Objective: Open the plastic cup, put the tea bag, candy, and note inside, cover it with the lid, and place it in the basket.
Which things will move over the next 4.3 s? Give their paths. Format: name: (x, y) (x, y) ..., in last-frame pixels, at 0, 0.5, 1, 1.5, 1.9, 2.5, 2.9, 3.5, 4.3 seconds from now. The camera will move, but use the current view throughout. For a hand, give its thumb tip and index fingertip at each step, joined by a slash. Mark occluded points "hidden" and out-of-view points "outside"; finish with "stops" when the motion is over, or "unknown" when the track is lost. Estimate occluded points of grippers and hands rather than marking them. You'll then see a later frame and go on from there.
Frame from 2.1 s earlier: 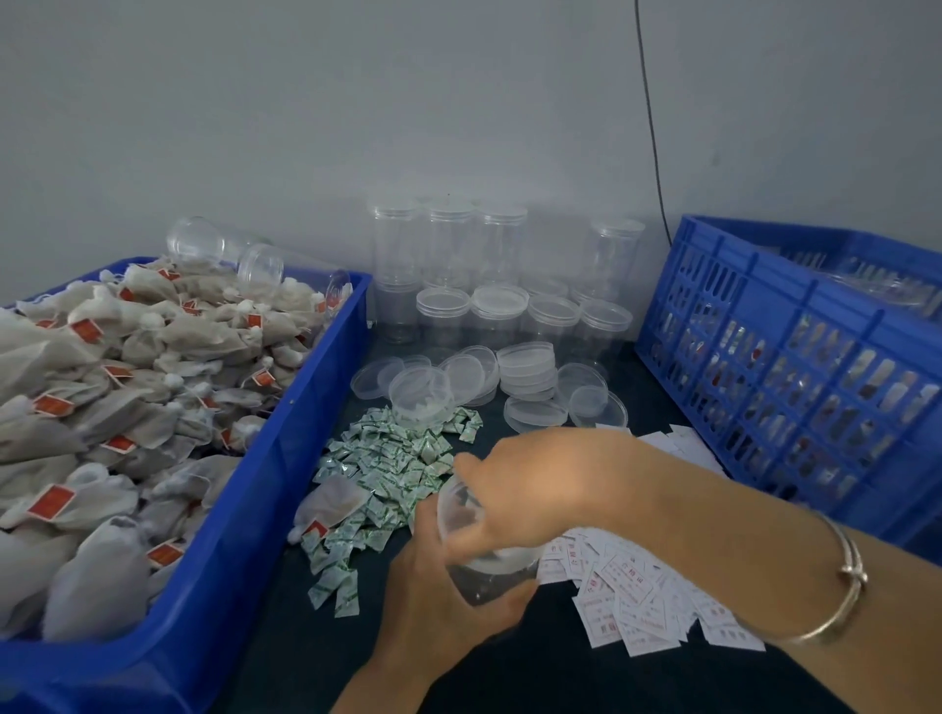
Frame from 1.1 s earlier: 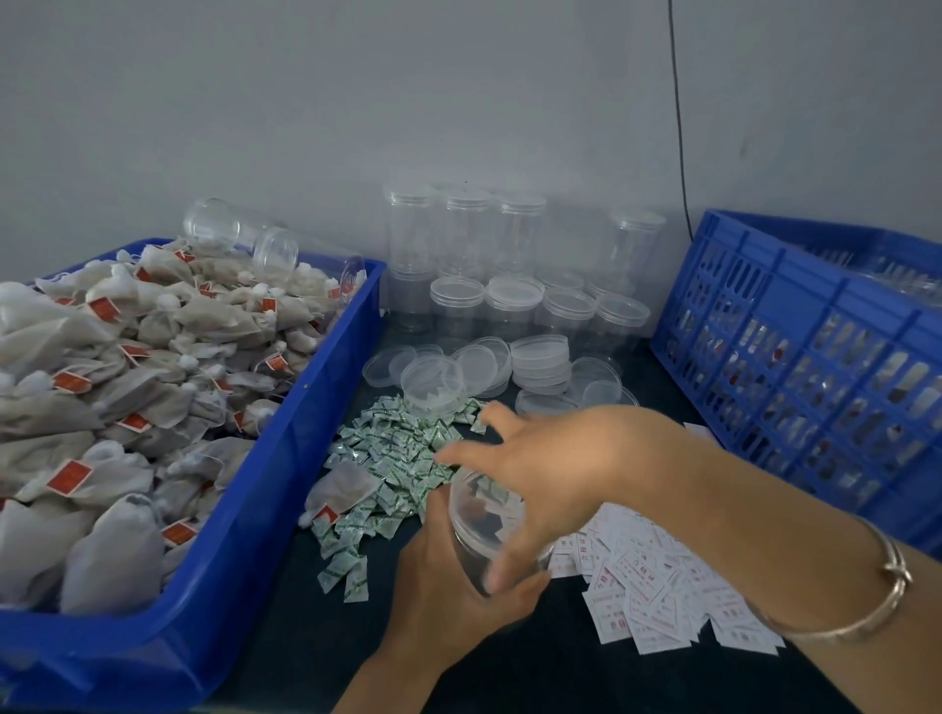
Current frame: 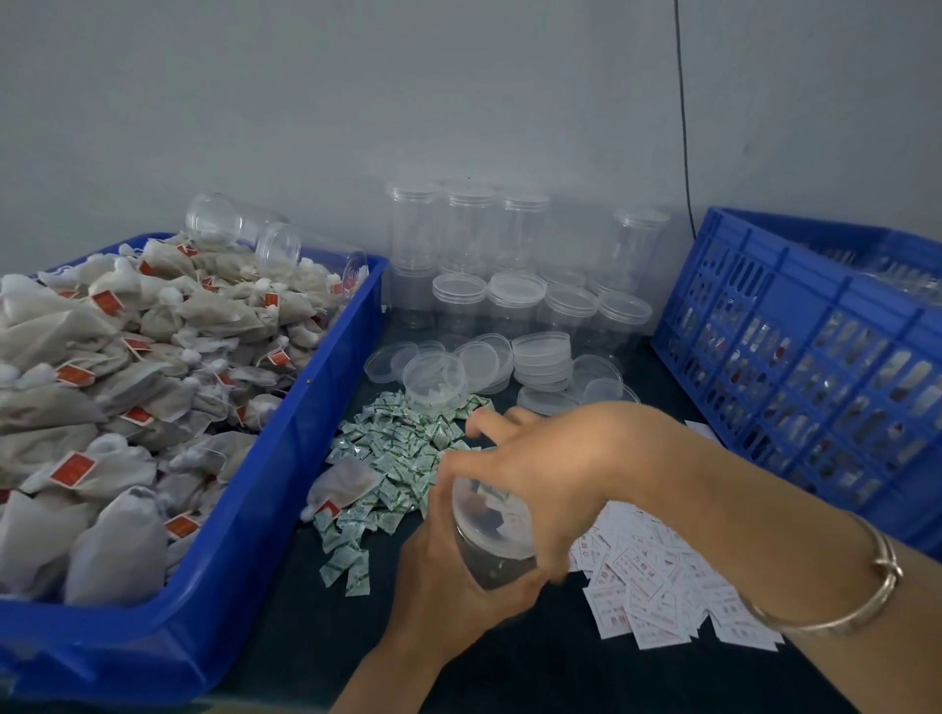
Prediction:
clear plastic cup: (497, 551) (503, 549) (502, 550) (491, 549) (489, 547) (497, 545) (502, 535) (502, 529) (507, 525)
translucent plastic lid: (502, 509) (502, 508) (506, 509) (500, 509) (499, 507) (500, 504) (507, 454) (516, 352) (540, 336)
left hand: (554, 588)/(484, 474) (552, 574)/(511, 481) (553, 582)/(486, 483) (551, 581)/(487, 480) (557, 578)/(486, 472) (552, 579)/(485, 492) (552, 580)/(483, 486) (553, 577)/(488, 483) (556, 578)/(496, 476)
right hand: (547, 588)/(447, 483) (436, 566)/(439, 437) (463, 535)/(483, 476) (506, 603)/(424, 447) (479, 601)/(432, 459) (481, 568)/(461, 466) (539, 516)/(464, 426) (482, 373)/(529, 355) (518, 380)/(526, 342)

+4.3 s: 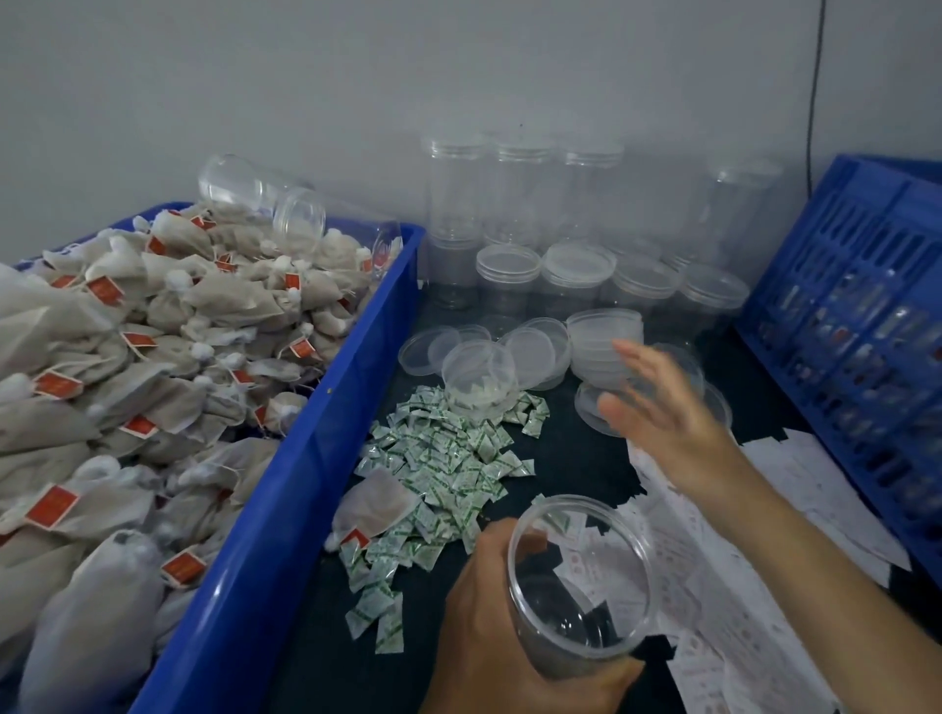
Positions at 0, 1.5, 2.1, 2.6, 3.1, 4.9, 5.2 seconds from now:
clear plastic cup: (578, 596) (534, 603) (531, 603) (532, 600) (532, 603) (523, 586) (526, 592)
tea bag with red tag: hidden hidden (589, 585) (539, 637) (541, 639) (528, 631) (532, 634)
tea bag with red tag: hidden hidden hidden hidden hidden (351, 358) (520, 552)
left hand: (647, 682)/(562, 527) (277, 425)/(276, 408) (567, 518)/(608, 525) unknown
right hand: (596, 404)/(600, 343) (473, 684)/(564, 517) (470, 659)/(548, 509) (477, 677)/(546, 520) (480, 684)/(553, 515) (473, 655)/(541, 516) (474, 649)/(543, 512)

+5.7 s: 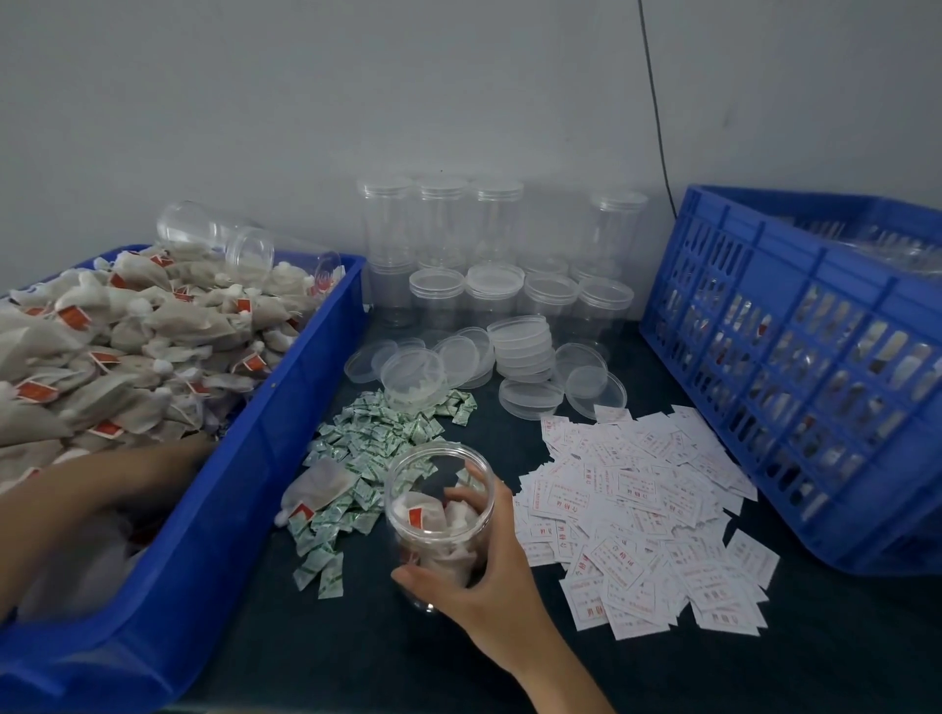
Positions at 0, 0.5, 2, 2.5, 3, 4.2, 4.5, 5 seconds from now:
clear plastic cup: (437, 526) (438, 525) (438, 526) (438, 524) (438, 525) (456, 522) (447, 517) (428, 525)
tea bag with red tag: hidden hidden hidden hidden hidden (440, 498) (434, 507) (420, 512)
right hand: (391, 579)/(450, 477) (390, 581)/(451, 479) (392, 578)/(455, 467) (389, 583)/(456, 465) (390, 581)/(459, 460) (397, 570)/(449, 464) (395, 577)/(454, 457) (485, 445)/(460, 429)

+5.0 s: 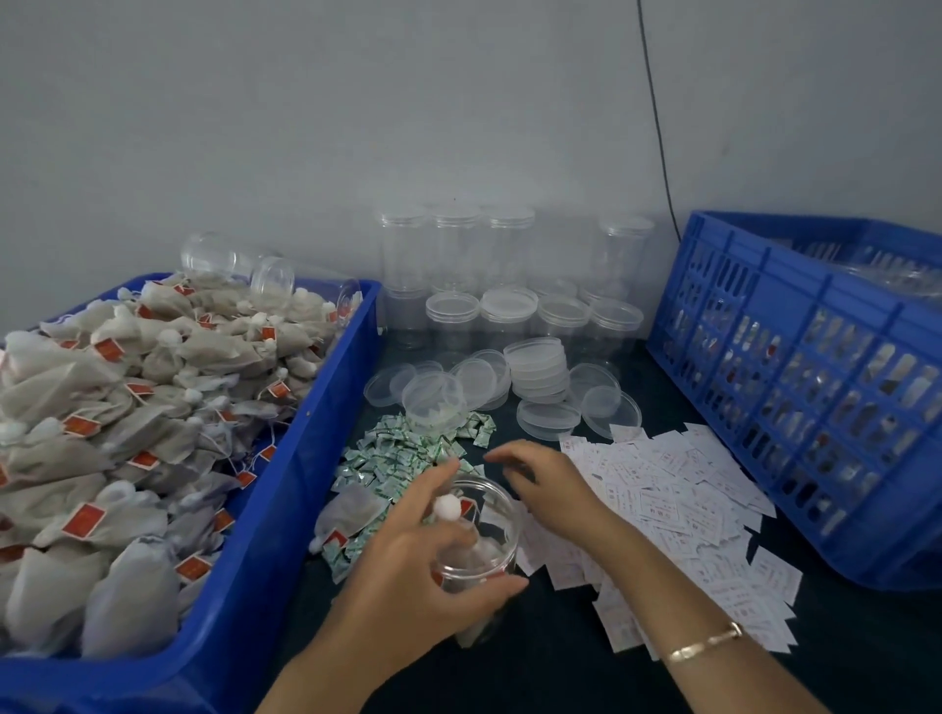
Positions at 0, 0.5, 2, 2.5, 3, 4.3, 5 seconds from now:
clear plastic cup: (474, 552) (472, 551) (511, 537) (513, 529) (726, 385) outside (766, 242)
tea bag with red tag: (465, 539) (464, 534) (504, 524) (506, 523) (710, 370) outside (813, 231)
small green candy packet: (495, 462) (484, 437) (502, 516) (496, 517) (724, 382) outside hidden
white printed paper note: hidden hidden (577, 448) (528, 528) (768, 394) outside (767, 254)
left hand: (525, 597)/(498, 560) (526, 564)/(483, 479) (561, 578)/(498, 453) (565, 561)/(499, 441) (870, 403)/(696, 282) (895, 276)/(879, 254) (725, 255)/(761, 237)
right hand: (512, 468)/(485, 453) (489, 438)/(485, 428) (582, 456)/(569, 433) (477, 471)/(481, 430) (683, 407)/(673, 322) outside (739, 223)/(783, 220)

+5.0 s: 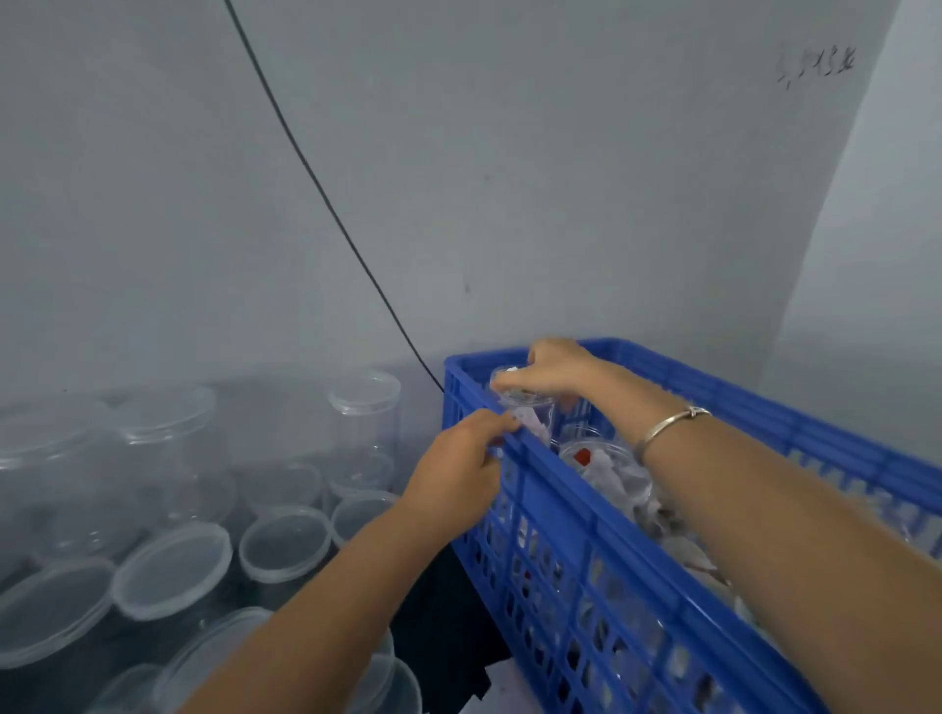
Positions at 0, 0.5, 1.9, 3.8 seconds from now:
tea bag with red tag: (567, 404) (511, 402) hidden hidden
left hand: (477, 453)/(514, 420) (475, 447)/(517, 420) outside unknown
right hand: (493, 385)/(536, 381) (534, 381)/(539, 401) (309, 409)/(364, 379) unknown

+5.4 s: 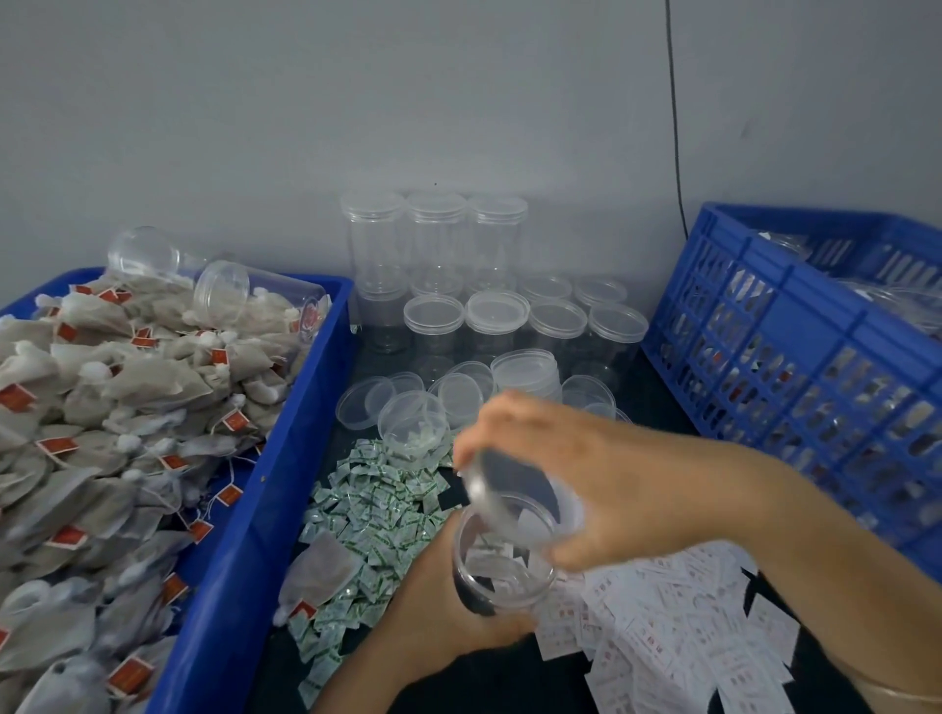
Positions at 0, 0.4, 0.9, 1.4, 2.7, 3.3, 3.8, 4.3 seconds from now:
clear plastic cup: hidden (506, 563) (506, 563) (509, 571) (458, 574) stops
translucent plastic lid: hidden (622, 406) (590, 397) stops
tea bag with red tag: hidden hidden hidden hidden (252, 398) (477, 569) (481, 585) (481, 584)

